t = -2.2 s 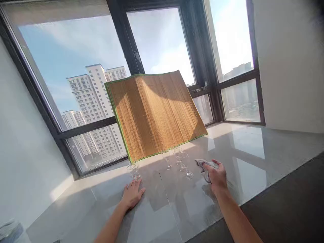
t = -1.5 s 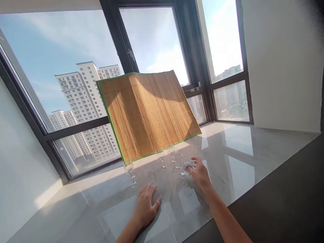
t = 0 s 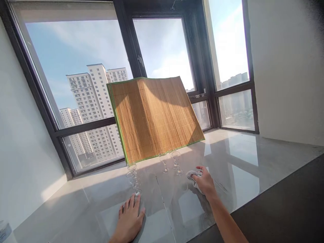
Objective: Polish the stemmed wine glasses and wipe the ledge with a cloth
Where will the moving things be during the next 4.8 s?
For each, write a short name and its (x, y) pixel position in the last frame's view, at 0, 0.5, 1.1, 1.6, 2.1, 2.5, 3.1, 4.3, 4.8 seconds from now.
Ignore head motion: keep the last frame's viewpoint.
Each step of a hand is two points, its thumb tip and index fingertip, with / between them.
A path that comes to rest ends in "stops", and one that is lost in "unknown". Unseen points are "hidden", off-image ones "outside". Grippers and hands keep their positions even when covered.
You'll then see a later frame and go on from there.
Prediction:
clear stemmed wine glass: (177, 163) (177, 163) (177, 182) (151, 167) (147, 166) (146, 166) (145, 165) stops
clear stemmed wine glass: (164, 163) (164, 163) (164, 163) (164, 163) (164, 163) (164, 163) (164, 163) (165, 162) (145, 170)
left hand: (142, 208)/(139, 195) (176, 198)/(176, 186) (184, 214)/(186, 196) (159, 185)/(157, 176) (156, 179)/(154, 174) (156, 178)/(152, 173) (155, 177)/(151, 173) (175, 182)/(172, 172) (159, 184)/(153, 177)

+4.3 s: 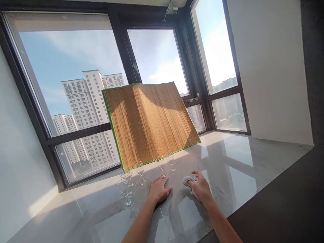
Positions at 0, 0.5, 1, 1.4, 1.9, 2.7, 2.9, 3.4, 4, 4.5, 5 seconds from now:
white-grey cloth: (190, 182) (190, 182) (190, 182) (190, 182) (190, 182) (191, 180) (190, 180) (189, 179) (176, 180) (166, 186) (175, 180)
clear stemmed wine glass: (161, 167) (142, 177) stops
clear stemmed wine glass: (171, 163) (171, 163) (171, 163) (172, 164) (160, 180) (138, 187) (138, 187) (138, 186) (150, 185) (155, 183) (158, 184)
left hand: (172, 188)/(169, 177) (156, 191)/(150, 184) (168, 195)/(162, 188) (181, 181)/(176, 171) (174, 205)/(169, 190) (145, 194)/(140, 193) unknown
right hand: (189, 180)/(191, 174) (190, 180)/(192, 174) (189, 179)/(191, 173) (189, 180)/(191, 173) (190, 180)/(192, 174) (189, 178)/(192, 173) (188, 177)/(192, 173) (187, 178)/(190, 171) (177, 181)/(177, 170) (168, 185)/(168, 170) (176, 179)/(177, 164)

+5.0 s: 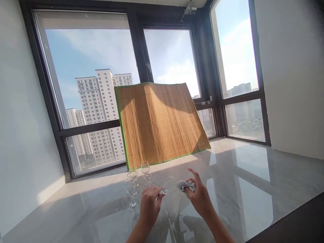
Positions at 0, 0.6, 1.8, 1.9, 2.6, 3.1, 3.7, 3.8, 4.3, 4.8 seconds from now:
white-grey cloth: (186, 186) (182, 199) (171, 206) (172, 205) (180, 195) (179, 197) (176, 203) (175, 204) (164, 189) (176, 177)
clear stemmed wine glass: (131, 192) (131, 192) (131, 192) (131, 192) (131, 192) (131, 192) (131, 192) (131, 192) (132, 193) (146, 190)
clear stemmed wine glass: (167, 188) (169, 197) (150, 187) (151, 188) (167, 197) (164, 190) (168, 180) (169, 180) (166, 179) (178, 166)
left hand: (163, 195)/(165, 192) (163, 197)/(168, 197) (161, 188)/(159, 189) (164, 189)/(162, 193) (173, 201)/(173, 206) (167, 197)/(168, 196) (135, 187)/(128, 181) (130, 187)/(119, 183) (137, 190)/(127, 192) (149, 190)/(145, 187)
right hand: (187, 186)/(188, 169) (181, 194)/(181, 175) (170, 205)/(169, 186) (171, 202)/(170, 184) (177, 187)/(181, 177) (177, 190)/(182, 179) (176, 197)/(180, 181) (174, 198)/(179, 181) (163, 185)/(170, 175) (177, 172)/(183, 167)

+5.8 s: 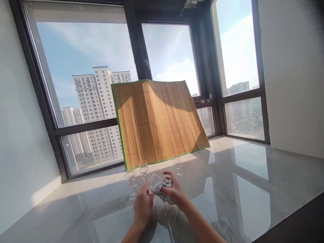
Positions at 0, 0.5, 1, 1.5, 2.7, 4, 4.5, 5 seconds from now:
white-grey cloth: (163, 188) (173, 178) (167, 191) (174, 182) (167, 192) (164, 198) (175, 182) (178, 180)
clear stemmed wine glass: (153, 184) (157, 185) (156, 191) (155, 186) (155, 192) (160, 185) (176, 175) (181, 172)
left hand: (151, 193)/(151, 182) (154, 196)/(156, 185) (148, 197)/(155, 186) (155, 191)/(156, 187) (150, 196)/(156, 189) (162, 197)/(164, 194) (129, 185)/(116, 180) (133, 186)/(123, 184)
right hand: (163, 189)/(163, 175) (174, 178)/(174, 171) (166, 190)/(166, 179) (172, 177)/(175, 172) (166, 191)/(165, 177) (162, 195)/(162, 176) (173, 178)/(183, 167) (177, 175)/(187, 167)

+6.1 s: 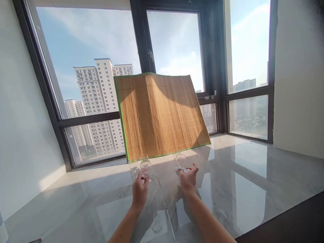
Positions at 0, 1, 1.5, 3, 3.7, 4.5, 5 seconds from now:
white-grey cloth: (182, 173) (170, 174) (170, 179) (164, 189) (168, 187) stops
clear stemmed wine glass: (145, 172) (153, 179) (158, 179) (144, 175) (156, 176) (161, 176) (165, 176)
left hand: (148, 176)/(147, 171) (145, 183)/(151, 178) (155, 183)/(158, 183) (154, 175)/(153, 177) (160, 179)/(157, 188) unknown
right hand: (181, 168)/(193, 163) (169, 175)/(171, 165) (168, 172)/(171, 166) (162, 188)/(161, 175) (164, 185)/(164, 175) (165, 181)/(165, 165) (166, 181)/(169, 166)

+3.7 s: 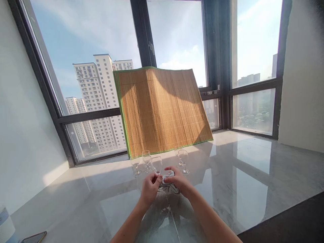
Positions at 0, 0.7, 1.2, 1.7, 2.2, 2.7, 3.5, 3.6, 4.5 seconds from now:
white-grey cloth: (169, 183) (167, 182) (169, 181) (191, 180) (188, 179) (198, 183) (169, 175) (170, 175) (173, 173)
clear stemmed wine glass: (148, 165) (148, 165) (148, 165) (148, 165) (147, 166) (151, 172) (160, 176) (161, 176) (156, 172)
clear stemmed wine glass: (157, 171) (163, 171) (166, 171) (191, 170) (189, 169) (192, 170) stops
right hand: (166, 180)/(165, 170) (167, 176)/(166, 161) (168, 177)/(170, 162) (188, 172)/(196, 160) (185, 172)/(192, 160) (193, 177)/(205, 169) (171, 174)/(170, 163) (172, 173)/(172, 162) (172, 170)/(178, 162)

